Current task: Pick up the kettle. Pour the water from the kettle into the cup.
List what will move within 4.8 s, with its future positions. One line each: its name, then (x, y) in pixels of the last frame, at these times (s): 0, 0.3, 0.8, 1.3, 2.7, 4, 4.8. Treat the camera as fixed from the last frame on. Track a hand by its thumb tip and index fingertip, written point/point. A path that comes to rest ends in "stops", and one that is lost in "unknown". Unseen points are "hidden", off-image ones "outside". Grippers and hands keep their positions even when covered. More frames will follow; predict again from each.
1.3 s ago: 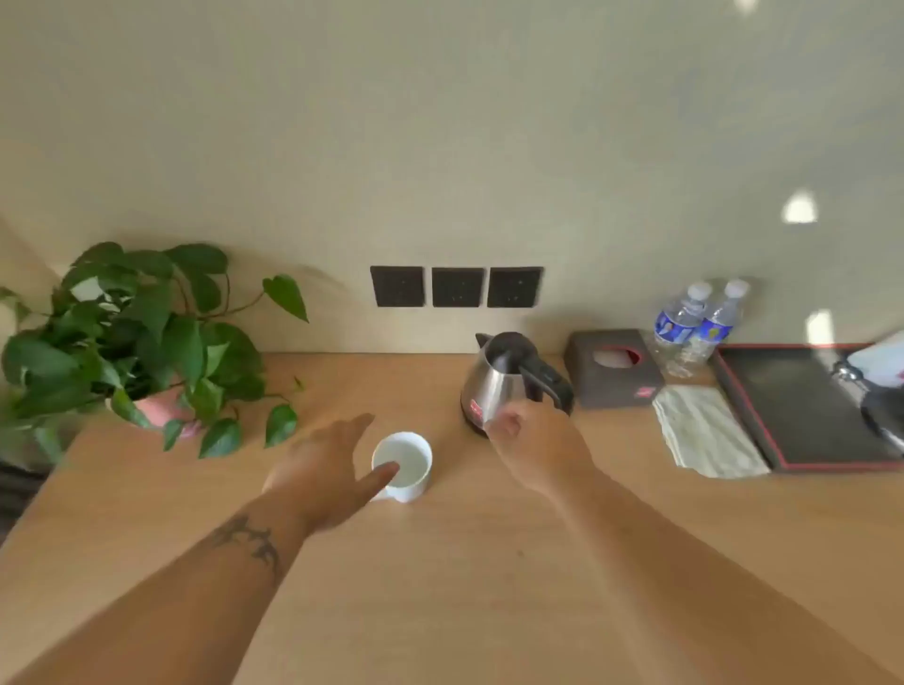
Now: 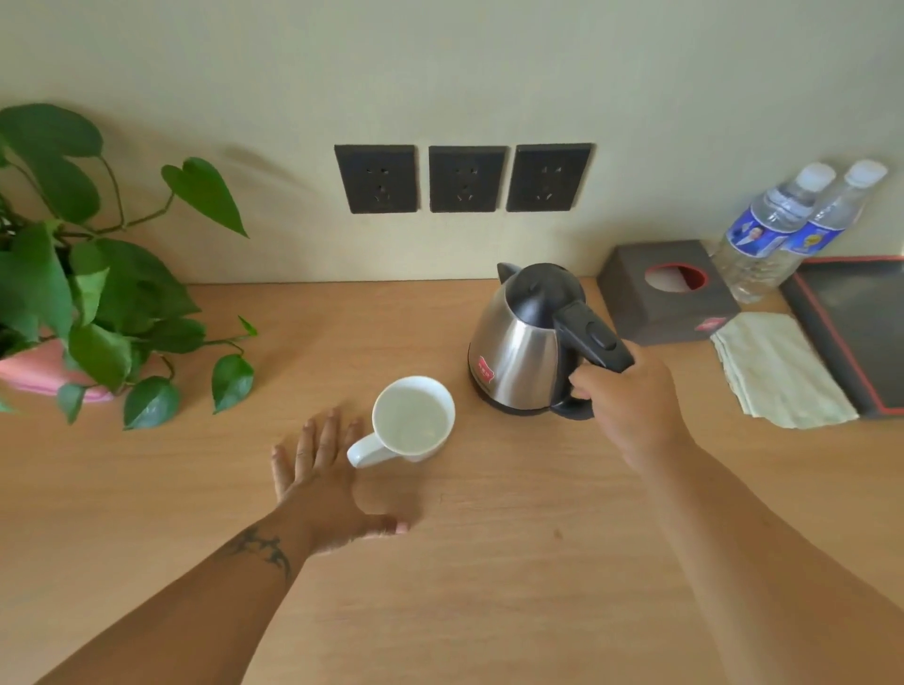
stainless steel kettle with black handle: (533, 342) (536, 376) (531, 448) (522, 465) (528, 462) (523, 473) (531, 474)
left hand: (412, 524)/(352, 412) (411, 524)/(352, 414) (410, 508)/(352, 419) (401, 503)/(347, 423) (385, 498)/(327, 433) stops
right hand: (583, 382)/(592, 379) (611, 401)/(620, 394) (623, 450)/(650, 448) (603, 462)/(598, 461) (600, 446)/(611, 432) (579, 442)/(588, 448) (582, 439)/(602, 437)

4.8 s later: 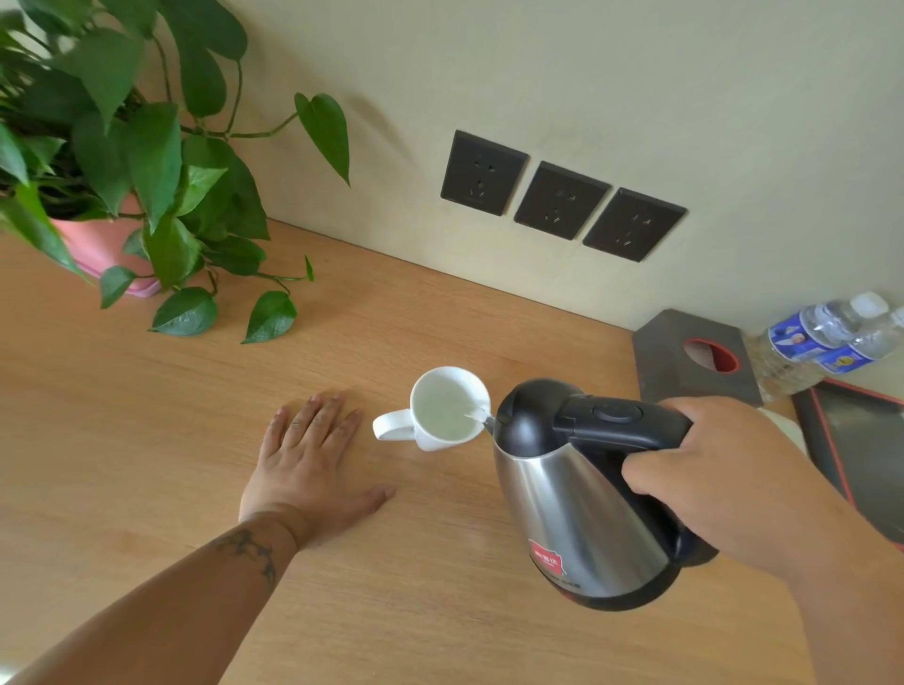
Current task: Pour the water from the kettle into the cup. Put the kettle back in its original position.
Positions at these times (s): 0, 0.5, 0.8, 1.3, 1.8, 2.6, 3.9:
stainless steel kettle with black handle: (579, 491) (580, 492) (580, 493) (557, 472) (564, 422) (566, 361) (571, 337)
right hand: (640, 472)/(668, 475) (642, 474)/(676, 470) (639, 476)/(666, 474) (645, 494)/(685, 490) (614, 473)/(617, 470) (588, 398)/(594, 404) (645, 376)/(671, 364)

